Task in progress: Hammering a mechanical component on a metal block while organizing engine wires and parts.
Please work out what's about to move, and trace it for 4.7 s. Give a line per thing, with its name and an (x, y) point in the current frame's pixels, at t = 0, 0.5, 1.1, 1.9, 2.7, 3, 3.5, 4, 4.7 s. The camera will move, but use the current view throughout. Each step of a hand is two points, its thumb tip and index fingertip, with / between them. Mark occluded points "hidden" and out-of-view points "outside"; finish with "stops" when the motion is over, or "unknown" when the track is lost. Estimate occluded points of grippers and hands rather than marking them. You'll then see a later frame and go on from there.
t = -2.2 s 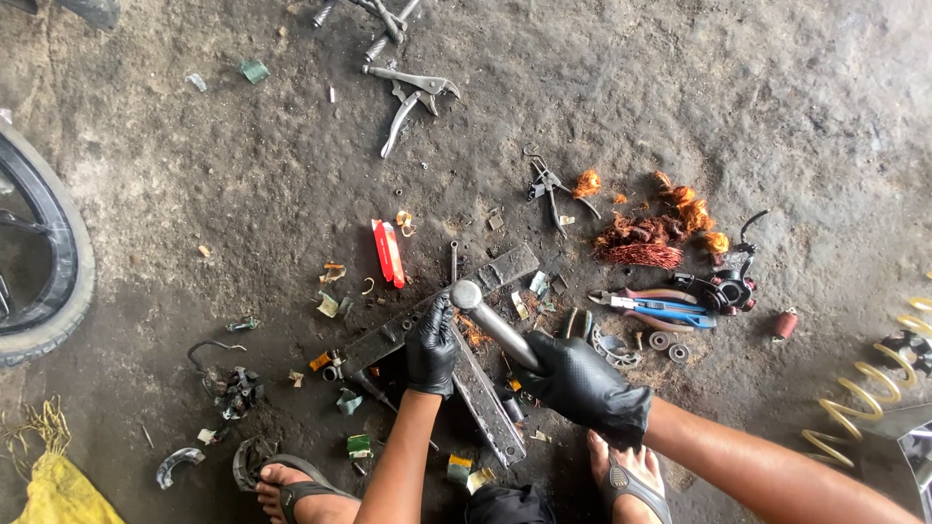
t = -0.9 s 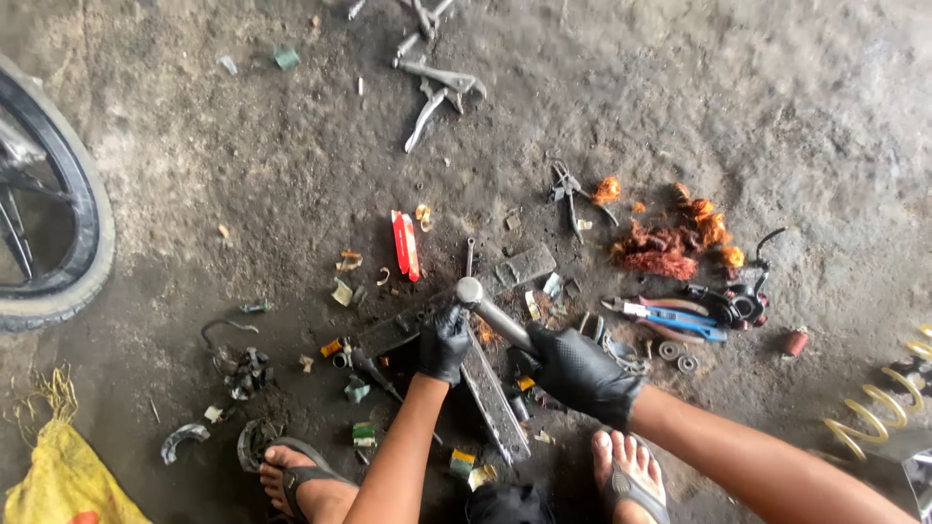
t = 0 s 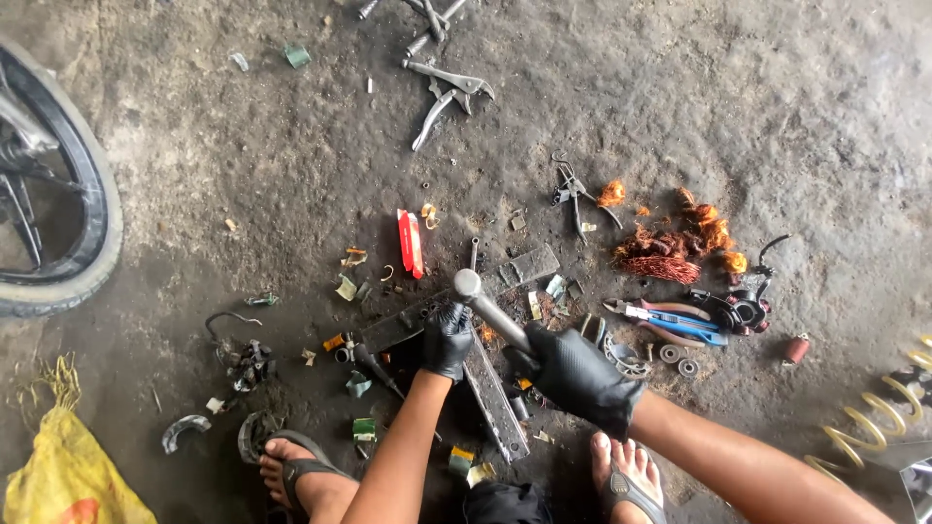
steel hammer: (498, 319) (506, 330) (521, 322) (515, 322) (533, 321) (519, 326) (500, 332) (507, 338) (519, 337)
left hand: (464, 310)/(468, 307) (462, 312)/(467, 299) (462, 308)/(465, 289) (450, 293)/(462, 293) (456, 308)/(462, 293) stops
right hand: (511, 357)/(522, 357) (519, 365)/(521, 335) (525, 361)/(533, 350) (521, 354)/(526, 352) (533, 358)/(541, 361) (530, 362)/(534, 358) (514, 372)/(527, 353) (521, 370)/(527, 360) (525, 368)/(528, 349)

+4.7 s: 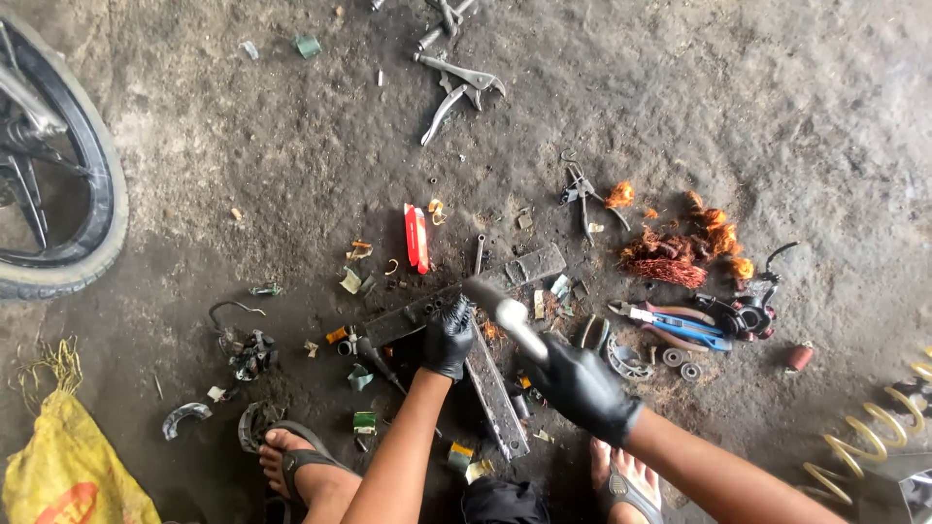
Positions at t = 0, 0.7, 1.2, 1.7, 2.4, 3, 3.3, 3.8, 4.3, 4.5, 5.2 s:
steel hammer: (524, 335) (514, 319) (518, 315) (520, 315) (505, 339) (501, 337) (508, 333) (509, 341) (513, 315) stops
right hand: (530, 365)/(533, 346) (525, 353)/(534, 351) (524, 349)/(533, 352) (527, 356)/(538, 355) (521, 376)/(530, 364) (516, 376)/(525, 366) (525, 374)/(533, 362) (520, 380)/(526, 362) (523, 347)/(528, 349) stops

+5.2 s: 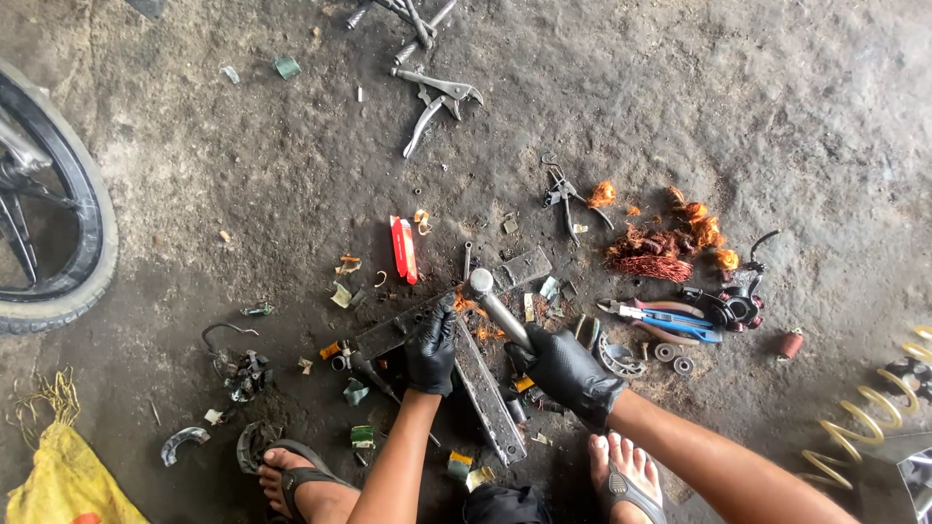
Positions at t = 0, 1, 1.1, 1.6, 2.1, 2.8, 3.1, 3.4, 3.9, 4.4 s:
steel hammer: (504, 316) (486, 344) (494, 348) (488, 346) (497, 346) (503, 329) (503, 325) (507, 324) (501, 325) (496, 348)
left hand: (448, 312)/(446, 300) (453, 318)/(456, 314) (450, 318)/(454, 313) (454, 318)/(454, 312) (449, 318)/(451, 317) (450, 317)/(449, 304) (441, 315)/(442, 300) (446, 310)/(445, 297) (449, 314)/(449, 304) (469, 322)/(460, 317)
right hand: (511, 349)/(522, 350) (509, 383)/(513, 367) (513, 383)/(515, 357) (507, 382)/(513, 371) (514, 379)/(513, 350) (514, 363)/(521, 358) (511, 355)/(524, 357) (514, 353)/(524, 354) (510, 359)/(519, 355) (509, 386)/(513, 355)

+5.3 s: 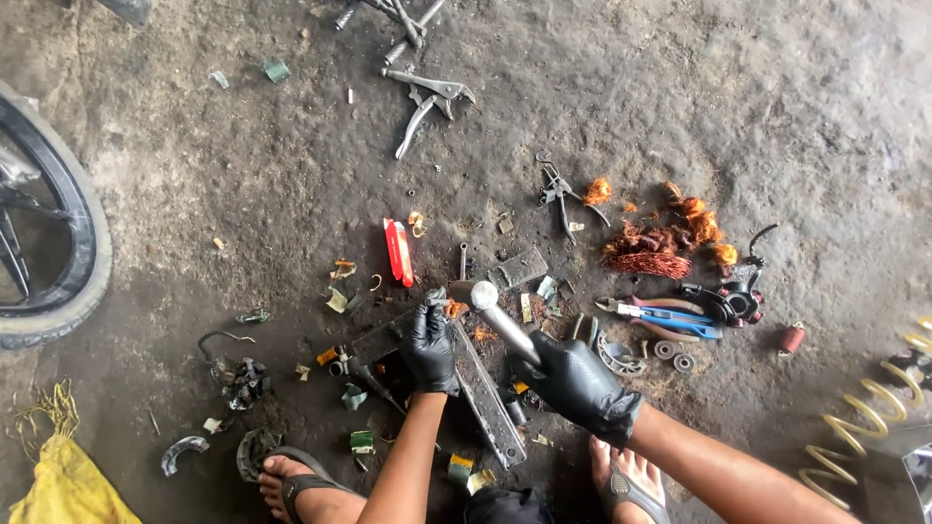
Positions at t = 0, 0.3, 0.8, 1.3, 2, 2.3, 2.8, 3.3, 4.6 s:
left hand: (438, 311)/(438, 295) (446, 307)/(442, 294) (454, 309)/(454, 294) (451, 309)/(447, 295) (452, 311)/(457, 298) (452, 312)/(456, 301) (454, 307)/(448, 297) (450, 295)/(453, 284) (456, 300)/(454, 288)

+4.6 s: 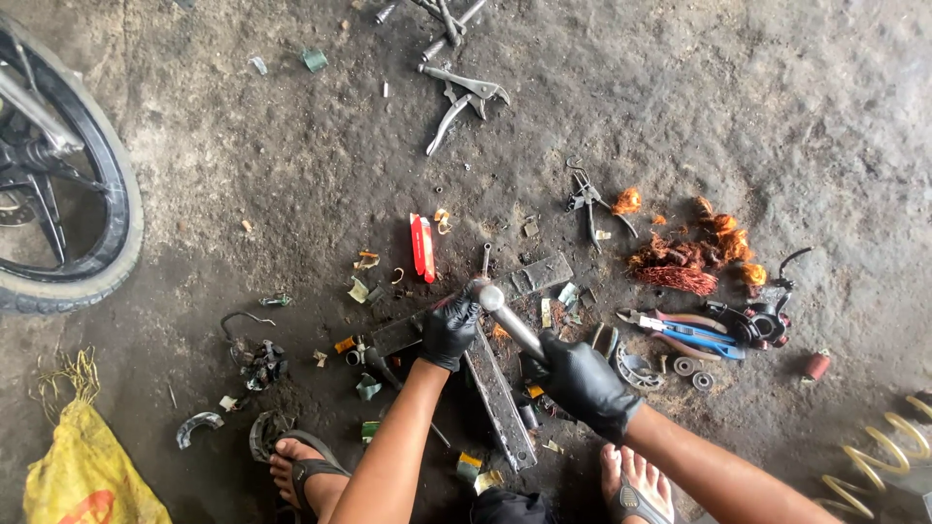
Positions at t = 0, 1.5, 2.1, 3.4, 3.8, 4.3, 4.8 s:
steel hammer: (514, 326) (551, 328) (555, 315) (513, 305) (513, 304) (526, 311) (527, 308)
left hand: (476, 298)/(476, 285) (461, 286)/(471, 283) (479, 290)/(481, 278) stops
right hand: (536, 354)/(527, 363) (558, 366)/(558, 353) (554, 351)/(558, 359) (541, 320)/(543, 348) (528, 348)/(537, 336) (537, 349)/(546, 338) (539, 349)/(547, 344)

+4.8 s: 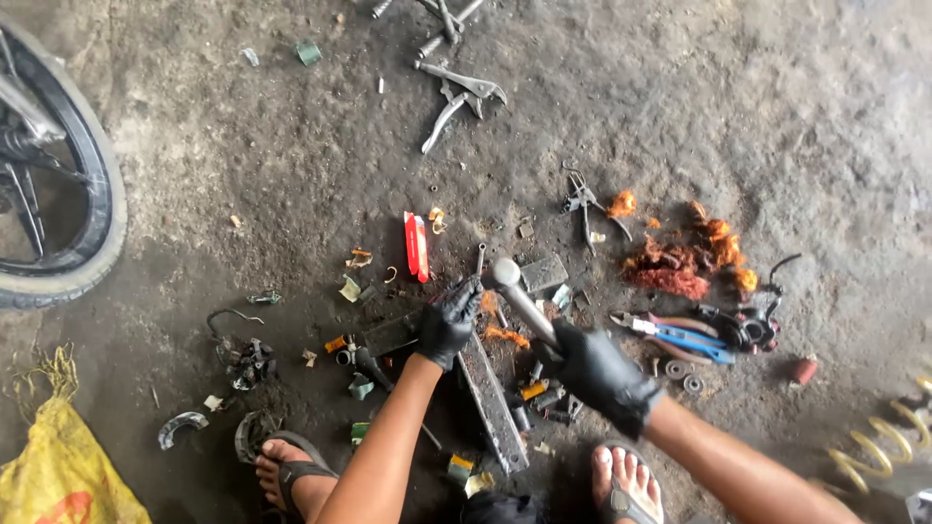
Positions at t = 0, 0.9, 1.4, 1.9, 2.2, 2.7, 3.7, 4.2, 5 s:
steel hammer: (527, 309) (568, 358) (569, 370) (566, 360) (542, 344) (520, 332) (554, 347) (575, 366) (592, 366)
small motor part with copper windings: (481, 291) (476, 290) (480, 295) (486, 295) (484, 295) (475, 301) (478, 297) (475, 297) (483, 323)
left hand: (476, 293)/(478, 283) (470, 292)/(474, 286) (471, 308)/(475, 295) (476, 308)/(481, 296) (476, 306)/(482, 294) (468, 307)/(473, 298) (472, 305)/(477, 294) (470, 303)/(470, 294) (480, 332)/(490, 323)
right hand: (538, 350)/(546, 345) (576, 392)/(587, 395) (581, 405)/(588, 404) (577, 399)/(586, 395) (557, 383)/(567, 387) (534, 374)/(543, 361) (565, 387)/(564, 356) (586, 403)/(589, 396) (616, 394)/(627, 393)

